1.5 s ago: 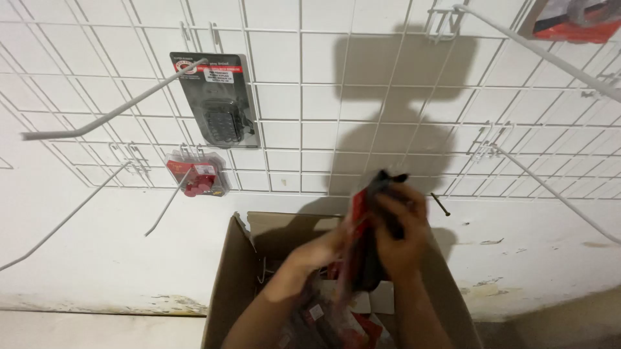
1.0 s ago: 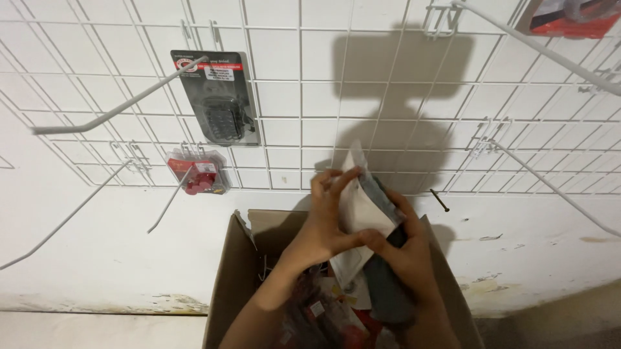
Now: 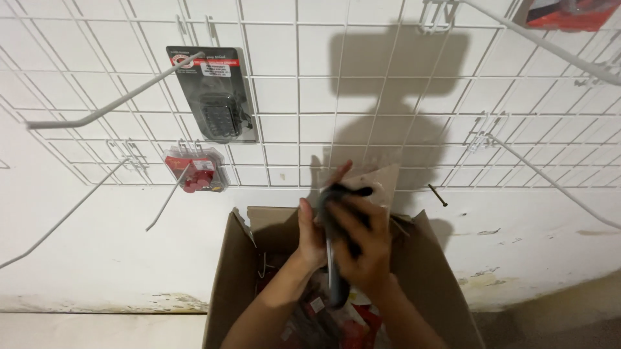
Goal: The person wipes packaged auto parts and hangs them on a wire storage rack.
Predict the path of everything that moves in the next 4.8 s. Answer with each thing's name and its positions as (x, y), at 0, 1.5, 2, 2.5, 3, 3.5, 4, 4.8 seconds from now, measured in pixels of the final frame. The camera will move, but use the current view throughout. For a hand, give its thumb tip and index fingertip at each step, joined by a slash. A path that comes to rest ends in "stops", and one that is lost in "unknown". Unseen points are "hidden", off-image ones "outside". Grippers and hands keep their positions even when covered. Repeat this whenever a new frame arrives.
red and white ASTA gasket package: (361, 218) (344, 227) (350, 209) (339, 211) (321, 202) (366, 183) (335, 162) (312, 154)
dark grey and yellow wiping cloth: (340, 231) (363, 216) (340, 233) (354, 230) (370, 221) (403, 234) (331, 224) (321, 231)
left hand: (292, 202)/(347, 166) (327, 188)/(356, 165) (306, 183)/(343, 159) (288, 175)/(323, 153) (264, 171)/(298, 142) (328, 216)/(346, 195) (299, 194)/(333, 201) (277, 183)/(305, 172)
right hand: (342, 233)/(339, 202) (366, 211)/(369, 182) (338, 246)/(333, 226) (358, 249)/(348, 238) (367, 214)/(370, 193) (397, 199)/(418, 177) (320, 237)/(323, 218) (328, 239)/(323, 228)

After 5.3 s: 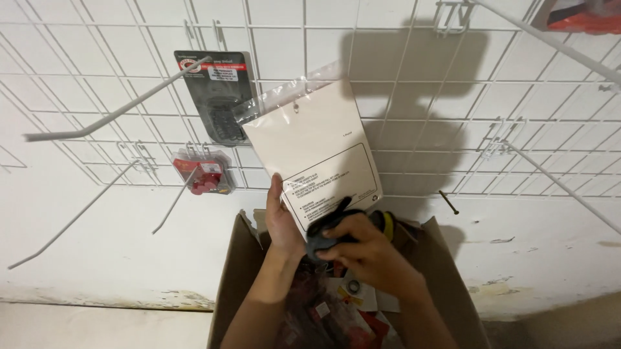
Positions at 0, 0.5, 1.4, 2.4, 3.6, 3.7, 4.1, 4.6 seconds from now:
red and white ASTA gasket package: (315, 157) (341, 167) (342, 205) (357, 222) (355, 232) (358, 234) (356, 232) (351, 224)
dark grey and yellow wiping cloth: (338, 235) (353, 225) (369, 220) (395, 212) (386, 213) (394, 213) (394, 210) (393, 207)
left hand: (275, 179)/(311, 168) (292, 190)/(341, 182) (297, 195)/(352, 192) (328, 197)/(367, 182) (335, 204)/(379, 208) (339, 204)/(381, 201) (332, 198)/(377, 187) (318, 197)/(363, 191)
right hand: (335, 259)/(327, 254) (349, 238)/(347, 227) (361, 218)/(364, 189) (390, 198)/(410, 181) (375, 204)/(386, 189) (396, 193)/(410, 177) (387, 195)/(400, 179) (390, 193)/(403, 175)

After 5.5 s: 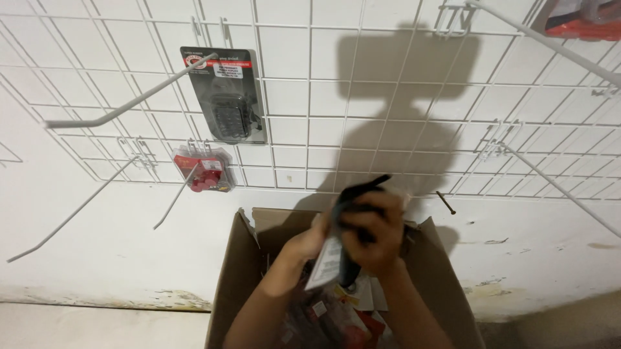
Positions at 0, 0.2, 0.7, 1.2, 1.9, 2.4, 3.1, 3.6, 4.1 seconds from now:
red and white ASTA gasket package: (337, 242) (356, 222) (360, 232) (348, 231) (388, 222) (358, 215) (362, 210) (346, 186) (343, 189)
dark grey and yellow wiping cloth: (353, 221) (338, 224) (355, 230) (371, 220) (399, 259) (437, 214) (363, 212) (332, 226) (393, 221)
left hand: (326, 209)/(354, 205) (322, 193)/(362, 194) (336, 207)/(369, 202) (331, 207)/(366, 216) (380, 230)/(379, 177) (330, 201)/(349, 198) (342, 199)/(370, 191) (297, 187)/(324, 162) (285, 205)/(320, 186)
right hand: (347, 228)/(345, 218) (335, 250)/(329, 241) (358, 227)/(364, 209) (372, 215)/(378, 197) (394, 222)/(414, 192) (447, 190)/(464, 179) (365, 203)/(378, 176) (323, 237)/(319, 215) (383, 200)/(405, 178)

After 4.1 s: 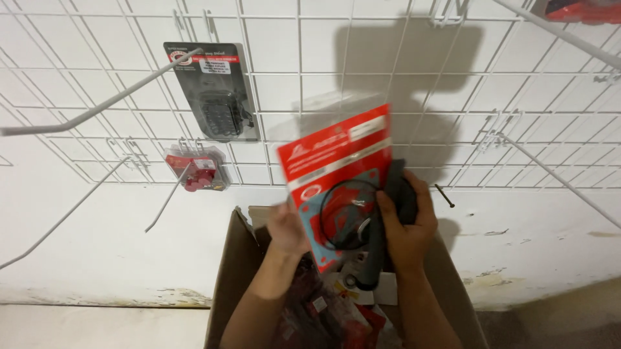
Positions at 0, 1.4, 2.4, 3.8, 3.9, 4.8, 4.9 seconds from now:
red and white ASTA gasket package: (340, 186) (310, 163) (309, 186) (309, 162) (306, 162) (302, 158) (302, 158)
dark grey and yellow wiping cloth: (390, 218) (377, 212) (374, 214) (382, 227) (377, 231) (383, 255) (384, 255)
left hand: (280, 203)/(316, 183) (277, 197)/(316, 172) (272, 222)/(295, 184) (272, 194)/(316, 168) (272, 198)/(319, 170) (261, 184)/(313, 156) (260, 183)/(313, 156)
right hand: (380, 196)/(402, 174) (374, 200)/(385, 186) (367, 209)/(383, 198) (369, 203)/(381, 190) (364, 210)/(378, 196) (360, 242)/(364, 226) (361, 241)/(365, 225)

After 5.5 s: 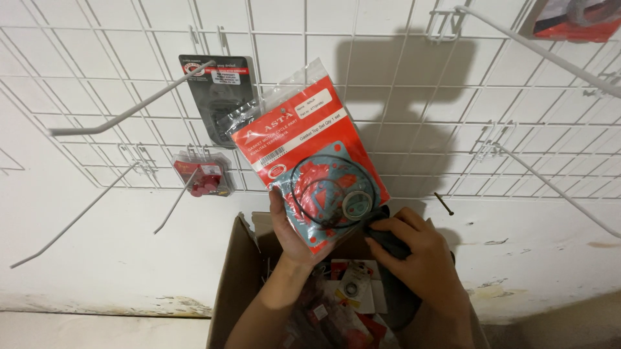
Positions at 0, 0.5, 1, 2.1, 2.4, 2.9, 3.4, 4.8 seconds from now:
red and white ASTA gasket package: (310, 165) (316, 169) (342, 185) (371, 203) (366, 204) (351, 218) (356, 232) (373, 231)
dark grey and yellow wiping cloth: (392, 260) (401, 249) (400, 244) (389, 219) (370, 226) (379, 222) (392, 217) (354, 237)
left hand: (268, 190)/(317, 162) (278, 196)/(328, 173) (300, 208)/(342, 191) (332, 208)/(365, 204) (321, 199)/(358, 196) (314, 199)/(356, 197) (327, 208)/(368, 209) (330, 210)/(368, 215)
right hand: (371, 244)/(376, 227) (381, 231)/(389, 213) (386, 223)/(394, 206) (382, 223)/(378, 199) (369, 230)/(366, 208) (377, 220)/(376, 196) (385, 211)/(394, 188) (347, 233)/(349, 210)

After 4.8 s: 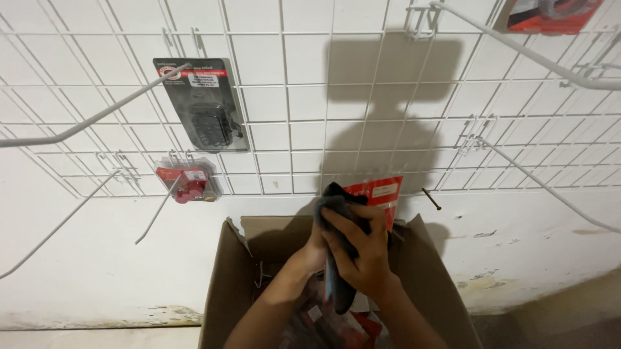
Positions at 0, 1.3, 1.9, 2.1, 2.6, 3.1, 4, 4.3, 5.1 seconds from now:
red and white ASTA gasket package: (361, 228) (348, 236) (347, 226) (350, 231) (345, 232) (345, 231) (321, 215) (309, 209) (301, 199)
dark grey and yellow wiping cloth: (340, 235) (385, 211) (337, 233) (337, 233) (354, 222) (353, 224) (359, 226) (358, 234) (357, 239)
left hand: (317, 209)/(355, 211) (311, 199)/(365, 208) (311, 200)/(353, 193) (305, 193)/(349, 187) (325, 207)/(361, 212) (313, 204)/(349, 203) (265, 185)/(313, 165) (254, 187)/(302, 167) (233, 184)/(277, 165)
right hand: (332, 231)/(333, 209) (380, 195)/(388, 174) (333, 244)/(322, 219) (334, 234)/(331, 210) (354, 220)/(359, 190) (351, 224)/(355, 198) (349, 241)/(336, 233) (351, 265)/(336, 264) (358, 282)/(340, 282)

